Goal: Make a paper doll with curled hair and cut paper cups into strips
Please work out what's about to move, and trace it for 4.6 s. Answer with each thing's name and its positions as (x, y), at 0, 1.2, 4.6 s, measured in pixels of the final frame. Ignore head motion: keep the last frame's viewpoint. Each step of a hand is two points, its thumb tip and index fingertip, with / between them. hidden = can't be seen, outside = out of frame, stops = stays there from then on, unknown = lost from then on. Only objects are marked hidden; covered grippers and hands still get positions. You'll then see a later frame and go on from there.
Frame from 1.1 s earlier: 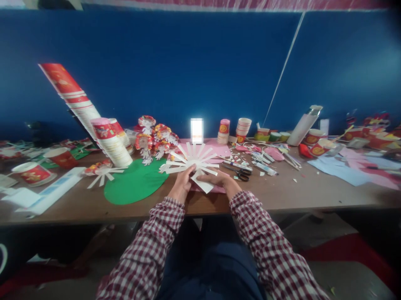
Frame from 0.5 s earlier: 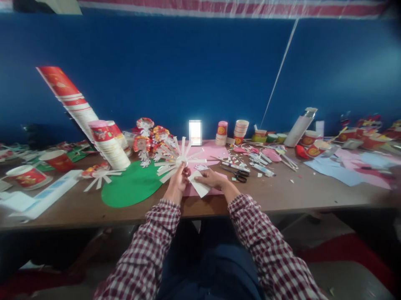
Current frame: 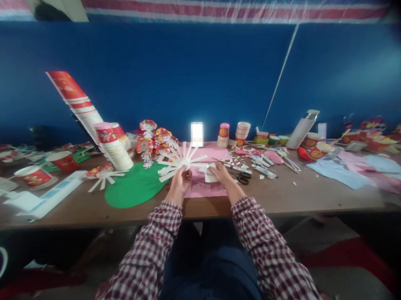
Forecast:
paper cup cut into radiating strips: (184, 164) (188, 165) (203, 163)
right hand: (209, 168)/(208, 168) (212, 166)/(212, 157) (205, 165)/(205, 168)

